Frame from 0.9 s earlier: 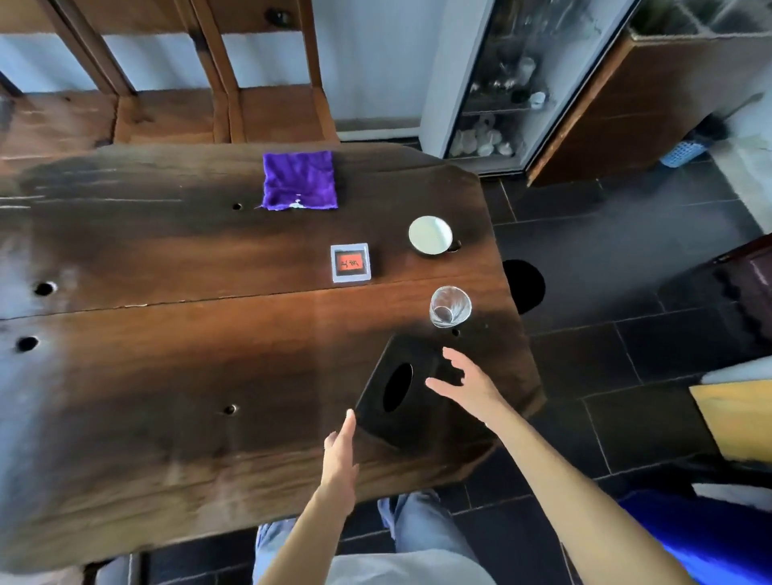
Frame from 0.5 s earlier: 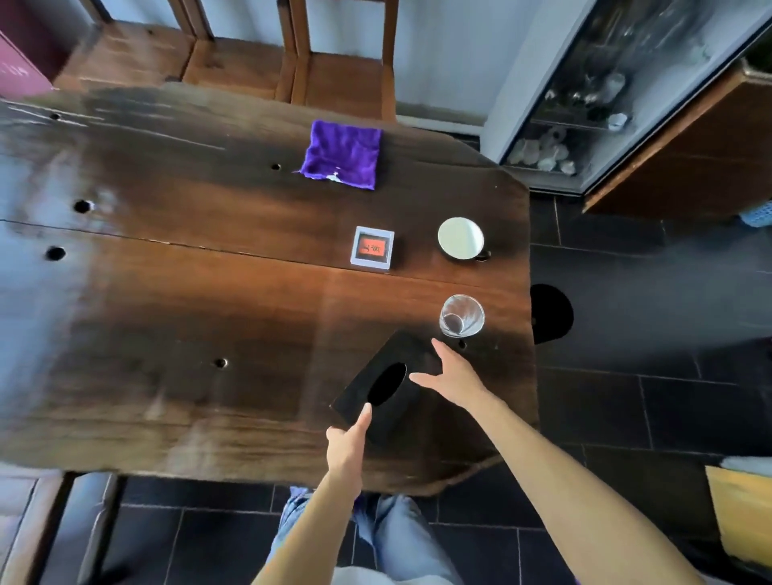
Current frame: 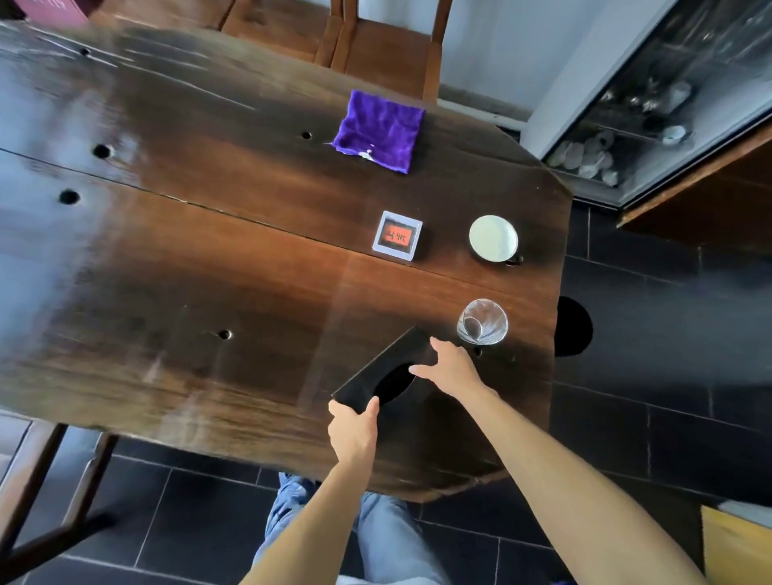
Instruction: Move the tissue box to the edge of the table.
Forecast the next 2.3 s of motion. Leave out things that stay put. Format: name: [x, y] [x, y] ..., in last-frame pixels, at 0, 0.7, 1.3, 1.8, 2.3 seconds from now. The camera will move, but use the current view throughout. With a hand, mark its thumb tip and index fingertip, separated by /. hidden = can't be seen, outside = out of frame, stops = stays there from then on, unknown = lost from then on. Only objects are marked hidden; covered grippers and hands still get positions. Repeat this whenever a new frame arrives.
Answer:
black tissue box: [390, 380] [396, 395] [403, 409] [402, 411] [402, 394]
left hand: [373, 398]/[340, 405] [367, 400]/[341, 382] [376, 403]/[352, 371] [359, 401]/[362, 381] [360, 385]/[358, 365]
right hand: [411, 367]/[435, 335] [428, 400]/[454, 384] [432, 421]/[458, 415] [441, 419]/[457, 403] [446, 403]/[462, 388]

